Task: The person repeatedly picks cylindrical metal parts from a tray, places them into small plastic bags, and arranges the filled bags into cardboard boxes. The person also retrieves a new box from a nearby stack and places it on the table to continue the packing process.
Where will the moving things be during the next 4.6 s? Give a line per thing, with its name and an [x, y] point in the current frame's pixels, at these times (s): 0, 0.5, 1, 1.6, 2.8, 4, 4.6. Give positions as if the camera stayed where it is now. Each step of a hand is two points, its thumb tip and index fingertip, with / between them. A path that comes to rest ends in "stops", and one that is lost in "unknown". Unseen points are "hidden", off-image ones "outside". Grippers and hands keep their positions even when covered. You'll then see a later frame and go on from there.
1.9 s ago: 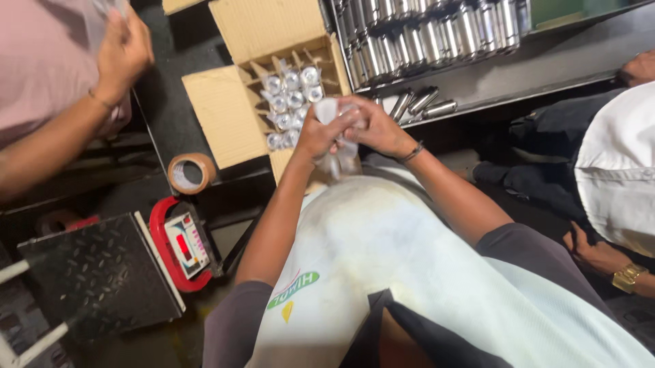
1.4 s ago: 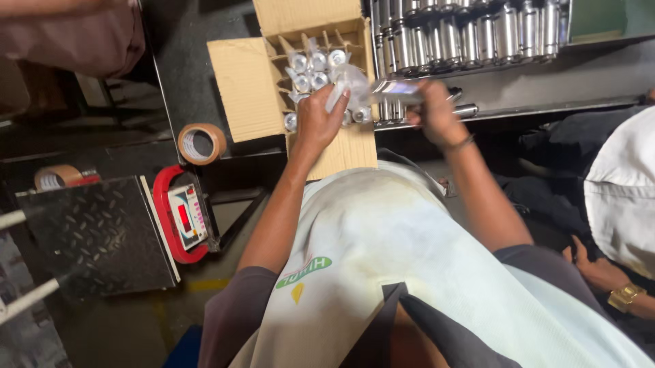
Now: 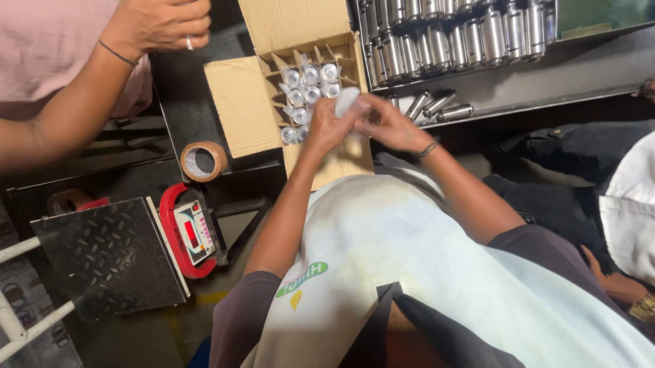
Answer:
bundle of small plastic bags: [345, 102] [321, 100] [342, 145] [272, 164] [296, 141] [290, 150] [286, 152]
shiny metal cylinder: hidden [395, 70] [319, 142] [294, 110] hidden hidden hidden
shiny metal cylinder: hidden hidden hidden hidden hidden [323, 140] [301, 98]
clear plastic bag: [354, 114] [347, 106] [299, 146] [290, 112] hidden hidden hidden
clear plastic bag: hidden hidden hidden hidden [334, 130] [318, 138] [298, 99]
left hand: [355, 109]/[353, 114] [331, 106]/[329, 99] [323, 132]/[327, 139] [272, 141]/[277, 143] [317, 121]/[319, 120] [288, 125]/[296, 129] [285, 131]/[287, 123]
right hand: [361, 127]/[360, 103] [413, 70]/[407, 82] [337, 142]/[323, 134] [296, 121]/[293, 104] [337, 118]/[337, 107] [319, 120]/[310, 117] [282, 120]/[280, 105]

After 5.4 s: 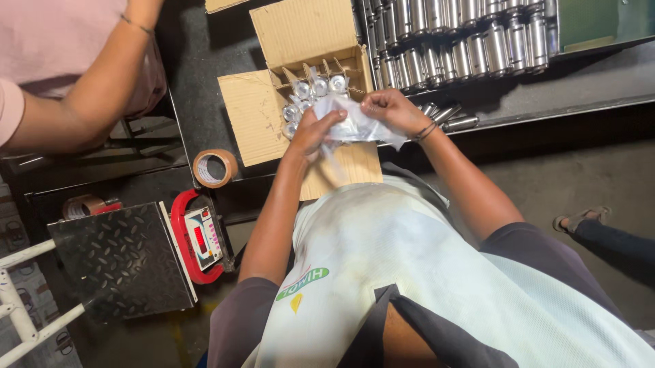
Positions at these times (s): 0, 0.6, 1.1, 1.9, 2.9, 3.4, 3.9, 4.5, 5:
bundle of small plastic bags: [327, 143] [309, 114] [292, 130] [308, 127] [312, 110] [288, 116] hidden hidden hidden
shiny metal cylinder: hidden [434, 9] [322, 135] hidden hidden hidden hidden hidden hidden
shiny metal cylinder: hidden hidden hidden hidden outside [331, 136] [328, 84] hidden hidden
clear plastic bag: [363, 123] [313, 95] [327, 142] hidden hidden hidden hidden hidden hidden
clear plastic bag: hidden hidden hidden [339, 143] [327, 91] [328, 145] [325, 76] hidden hidden
clear plastic bag: hidden hidden hidden hidden hidden hidden [302, 141] [325, 113] [340, 128]
left hand: [338, 113]/[339, 106] [318, 110]/[313, 117] [299, 118]/[306, 122] [319, 124]/[318, 109] [321, 106]/[313, 117] [308, 113]/[312, 114] [301, 125]/[303, 124] [323, 114]/[320, 125] [342, 126]/[337, 131]
right hand: [362, 109]/[367, 112] [423, 23]/[443, 26] [333, 133]/[327, 120] [337, 106]/[339, 109] [406, 22]/[430, 24] [343, 119]/[332, 115] [313, 99]/[314, 71] [389, 104]/[392, 80] [348, 142]/[336, 95]

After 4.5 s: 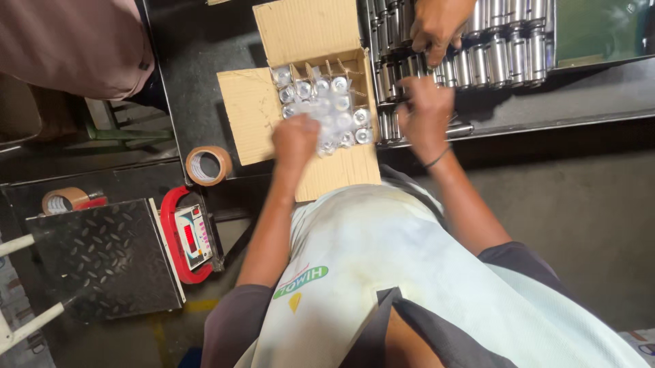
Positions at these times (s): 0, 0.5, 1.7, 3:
clear plastic bag: [325, 118] [341, 133] [335, 69] hidden
left hand: [324, 118]/[320, 128] [343, 131]/[337, 136] [291, 127]/[299, 141] [272, 276]/[271, 274]
right hand: [390, 112]/[395, 89] [349, 147]/[339, 101] [345, 86]/[355, 61] [323, 111]/[325, 78]

